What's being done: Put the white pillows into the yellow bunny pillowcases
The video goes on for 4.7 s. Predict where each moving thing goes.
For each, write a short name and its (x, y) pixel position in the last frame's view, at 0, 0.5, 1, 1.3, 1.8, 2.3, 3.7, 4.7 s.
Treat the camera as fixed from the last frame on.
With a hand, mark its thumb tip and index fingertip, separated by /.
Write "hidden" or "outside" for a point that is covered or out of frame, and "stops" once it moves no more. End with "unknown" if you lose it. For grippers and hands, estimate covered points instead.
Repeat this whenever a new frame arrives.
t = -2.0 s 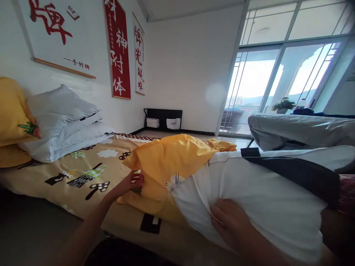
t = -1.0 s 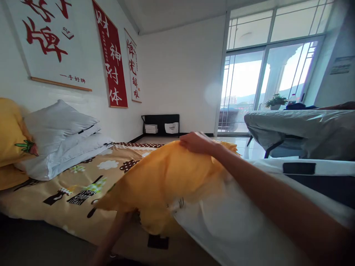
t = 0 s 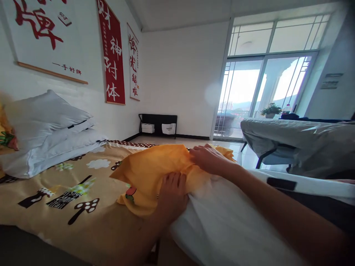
yellow bunny pillowcase: (158, 171) (157, 171) (168, 177) (158, 172) (163, 176) (167, 191) (176, 193) (176, 201)
white pillow with dark stripe: (244, 218) (237, 230) (246, 235) (253, 239) (265, 240) (279, 242) (252, 235) (252, 235)
left hand: (184, 191)/(185, 175) (187, 171)/(189, 162) (224, 184)/(223, 180) (195, 174)/(191, 170) (204, 186)/(208, 185) (223, 195)/(222, 192) (142, 182)/(138, 186) (147, 181)/(144, 183)
right hand: (193, 159)/(193, 159) (214, 193)/(208, 186) unknown

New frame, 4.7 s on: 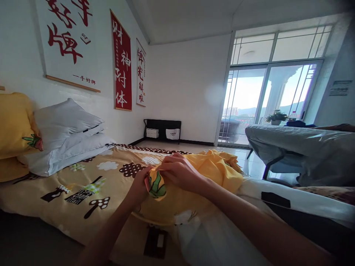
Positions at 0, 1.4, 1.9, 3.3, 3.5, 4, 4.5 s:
yellow bunny pillowcase: (183, 195) (177, 191) (177, 190) (170, 182) (168, 183) (171, 185) (172, 189)
left hand: (159, 178)/(156, 180) (153, 176)/(155, 174) (156, 172)/(155, 173) (143, 169)/(141, 173) (140, 166)/(138, 169) (146, 188)/(141, 193) (145, 174)/(144, 167)
right hand: (161, 170)/(158, 172) (161, 167)/(168, 174) (162, 164)/(168, 172) (178, 163)/(178, 165) (179, 164)/(179, 166) (182, 162)/(182, 164) (180, 166)/(180, 167)

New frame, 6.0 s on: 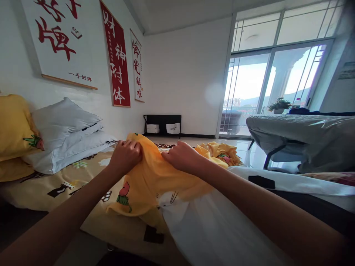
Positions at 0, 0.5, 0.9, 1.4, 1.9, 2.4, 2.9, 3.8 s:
yellow bunny pillowcase: (158, 177) (166, 183) (162, 180) (173, 164) (181, 173) (181, 165) (176, 174) (174, 165)
white pillow with dark stripe: (236, 218) (236, 218) (236, 218) (236, 218) (236, 218) (236, 218) (236, 218) (221, 206)
left hand: (138, 150)/(138, 152) (147, 170)/(147, 171) (125, 162)/(124, 165) (130, 149)/(130, 151) (140, 144)/(139, 147) (183, 186)/(184, 173) (207, 189)/(210, 192) (185, 180)/(182, 183)
right hand: (168, 157)/(170, 160) (175, 149)/(174, 153) (179, 159)/(179, 157) (193, 144)/(197, 148) (199, 145)/(204, 150) (204, 151)/(208, 158) (200, 157)/(201, 161) (252, 200)/(244, 182)

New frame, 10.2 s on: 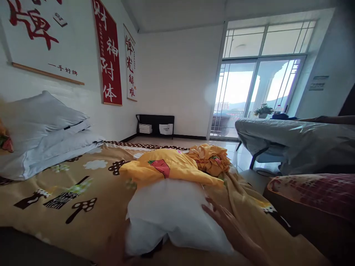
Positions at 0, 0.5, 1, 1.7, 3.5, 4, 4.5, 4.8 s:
yellow bunny pillowcase: (169, 166) (169, 166) (169, 166) (169, 166) (163, 161) (160, 169) (160, 175) (160, 178)
white pillow with dark stripe: (175, 214) (173, 177) (165, 210) (171, 210) (166, 204) (166, 206) (167, 211) (175, 219)

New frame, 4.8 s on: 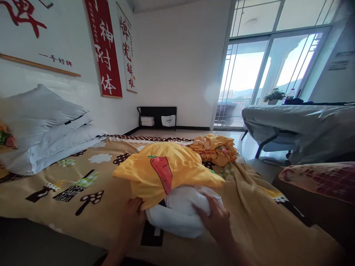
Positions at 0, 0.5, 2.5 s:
yellow bunny pillowcase: (165, 170) (163, 171) (166, 121)
white pillow with dark stripe: (183, 211) (198, 217) (167, 172)
left hand: (139, 206)/(143, 207) (191, 205)/(192, 206) (147, 138)/(153, 134)
right hand: (196, 204)/(199, 195) (223, 239)/(225, 223) (148, 133)/(142, 128)

